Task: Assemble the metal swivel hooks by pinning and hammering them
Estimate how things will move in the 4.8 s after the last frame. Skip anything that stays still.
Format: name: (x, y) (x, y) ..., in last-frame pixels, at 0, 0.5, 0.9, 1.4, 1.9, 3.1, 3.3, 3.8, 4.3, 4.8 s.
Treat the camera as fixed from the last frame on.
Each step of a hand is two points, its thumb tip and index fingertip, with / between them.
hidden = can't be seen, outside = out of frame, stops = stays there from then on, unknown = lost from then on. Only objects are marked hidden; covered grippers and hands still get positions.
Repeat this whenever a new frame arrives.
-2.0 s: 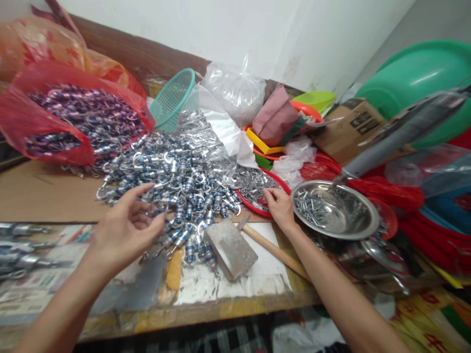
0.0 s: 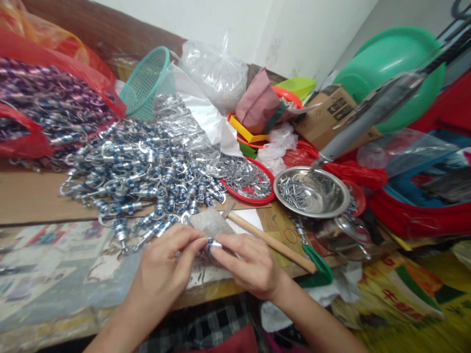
wooden-handled hammer: (268, 239) (268, 239) (268, 239) (268, 239) hidden (266, 232) (270, 272) (262, 240) (262, 229) (262, 229)
blue and silver swivel hook: (211, 245) (206, 255) (207, 253) (205, 254) (207, 253) (206, 254) (207, 258) (210, 258) (214, 249) (211, 247)
left hand: (204, 242)/(206, 245) (209, 259)/(202, 228) (209, 248)/(195, 216) (204, 249)/(190, 212) (204, 250)/(189, 211) (204, 250)/(188, 210) (205, 248)/(188, 209) (203, 249)/(203, 247) (207, 249)/(214, 245) (204, 248)/(205, 229)
right hand: (227, 261)/(211, 255) (216, 271)/(205, 263) (254, 187)/(255, 184) (239, 199)/(235, 199) (216, 241)/(210, 250) (271, 248)/(264, 225) (263, 272)/(240, 248) (252, 234)/(246, 224) (239, 185)/(240, 179) (217, 233)/(213, 235)

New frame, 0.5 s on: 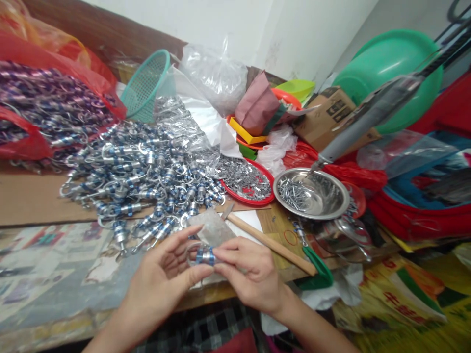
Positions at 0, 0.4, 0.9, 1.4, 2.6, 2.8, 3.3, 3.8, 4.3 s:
wooden-handled hammer: (268, 241) (268, 241) (268, 241) hidden (265, 233) (269, 274) (262, 242) (261, 231) (261, 231)
blue and silver swivel hook: (205, 257) (206, 255) (204, 255) (206, 255) (206, 255) (206, 259) (209, 260) (214, 250) (210, 249)
left hand: (208, 261)/(202, 229) (209, 249)/(194, 218) (203, 250)/(190, 213) (203, 252)/(188, 212) (203, 252)/(187, 212) (204, 250)/(187, 210) (202, 250)/(202, 249) (206, 250)/(214, 247) (204, 249)/(205, 230)
right hand: (215, 272)/(204, 265) (254, 189)/(255, 185) (239, 200)/(235, 200) (215, 242)/(209, 251) (271, 249)/(263, 227) (262, 274)/(239, 249) (252, 236)/(246, 226) (239, 187)/(240, 181) (216, 234)/(212, 236)

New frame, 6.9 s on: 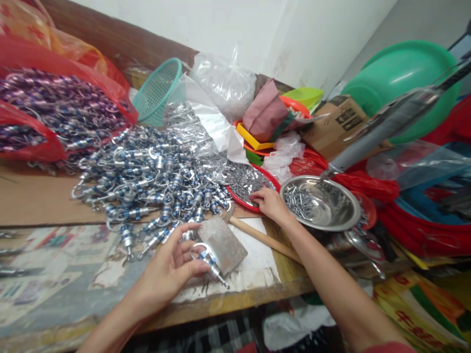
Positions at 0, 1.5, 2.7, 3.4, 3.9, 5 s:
wooden-handled hammer: (265, 239) (265, 239) (276, 280) (270, 245) stops
blue and silver swivel hook: (209, 262) (210, 267) (210, 267) (219, 262) (215, 260) (214, 274)
left hand: (211, 262)/(200, 228) (207, 257)/(194, 242) (209, 257)/(197, 235) (213, 259)/(217, 258) (209, 260)/(212, 241) (216, 275)/(216, 263)
right hand: (254, 199)/(249, 195) (204, 252)/(201, 246) (261, 272)/(240, 249) (249, 199)/(246, 188) (221, 245)/(215, 244) (225, 286)/(213, 279)

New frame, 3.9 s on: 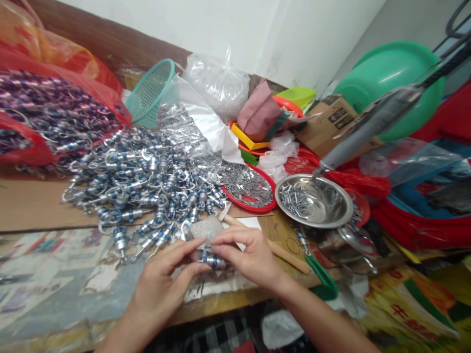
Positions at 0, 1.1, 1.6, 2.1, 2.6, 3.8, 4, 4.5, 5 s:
wooden-handled hammer: (266, 243) (266, 243) (266, 243) (266, 243) (266, 243) (266, 245) (281, 274) (262, 252) (255, 243)
blue and silver swivel hook: (210, 260) (209, 274) (209, 273) (207, 266) (206, 268) (207, 266) (207, 267) (195, 267) hidden
left hand: (204, 260)/(207, 241) (211, 274)/(210, 263) (212, 263)/(201, 245) (207, 265)/(194, 246) (207, 264)/(195, 246) (207, 265)/(197, 244) (207, 264)/(195, 240) (181, 264)/(171, 238) unknown
right hand: (215, 245)/(210, 244) (219, 285)/(207, 279) (252, 201)/(243, 199) (237, 216)/(233, 214) (220, 252)/(212, 249) (254, 239)/(251, 233) (274, 270)/(257, 247) (260, 252)/(250, 231) (247, 201)/(245, 194)

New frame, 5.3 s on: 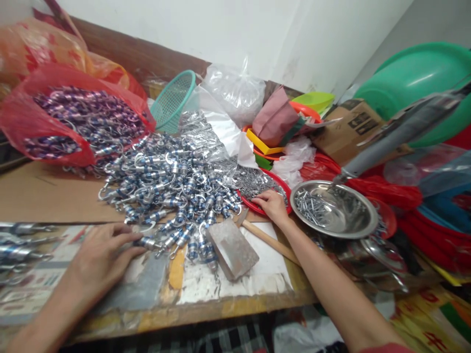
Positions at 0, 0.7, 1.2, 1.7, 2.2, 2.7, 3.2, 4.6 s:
blue and silver swivel hook: (146, 241) (227, 255) (224, 252) (229, 256) (229, 266) (227, 273) (226, 268) (223, 268)
left hand: (143, 240)/(143, 240) (219, 257)/(226, 248) (221, 253)/(218, 234) (227, 254)/(231, 249) (222, 259)/(223, 258) (219, 261)/(222, 260) (226, 260)/(210, 229) (225, 260)/(221, 229)
right hand: (252, 198)/(252, 198) (260, 203)/(254, 204) (228, 239)/(225, 249) (233, 246)/(230, 257) (249, 290)/(232, 279) (247, 281)/(228, 273) (247, 239)/(241, 235) (237, 272)/(220, 265)

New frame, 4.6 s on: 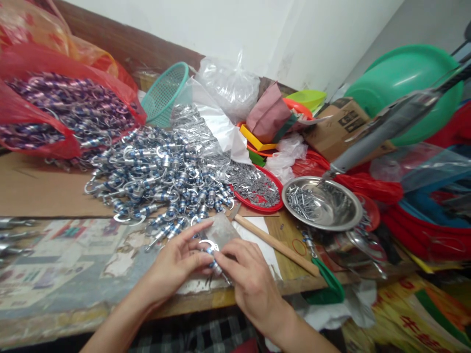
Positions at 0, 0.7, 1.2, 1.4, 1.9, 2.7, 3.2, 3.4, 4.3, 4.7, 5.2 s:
wooden-handled hammer: (274, 243) (274, 243) (277, 245) (289, 283) (273, 245) (276, 250) stops
left hand: (216, 252)/(213, 222) (217, 253)/(215, 224) (216, 253)/(205, 217) (216, 253)/(204, 216) (216, 254)/(215, 239) (210, 258)/(215, 240) (211, 259)/(220, 259) (215, 257)/(219, 263) (222, 255)/(212, 229) (217, 255)/(211, 223) (218, 258)/(215, 222)
right hand: (227, 263)/(210, 257) (242, 253)/(221, 243) (267, 246)/(260, 228) (271, 275)/(253, 246) (255, 236)/(248, 223) (242, 207)/(237, 205) (222, 266)/(218, 257) (235, 280)/(220, 274) (262, 200)/(257, 192) (256, 198)/(252, 196) (229, 257)/(213, 258)

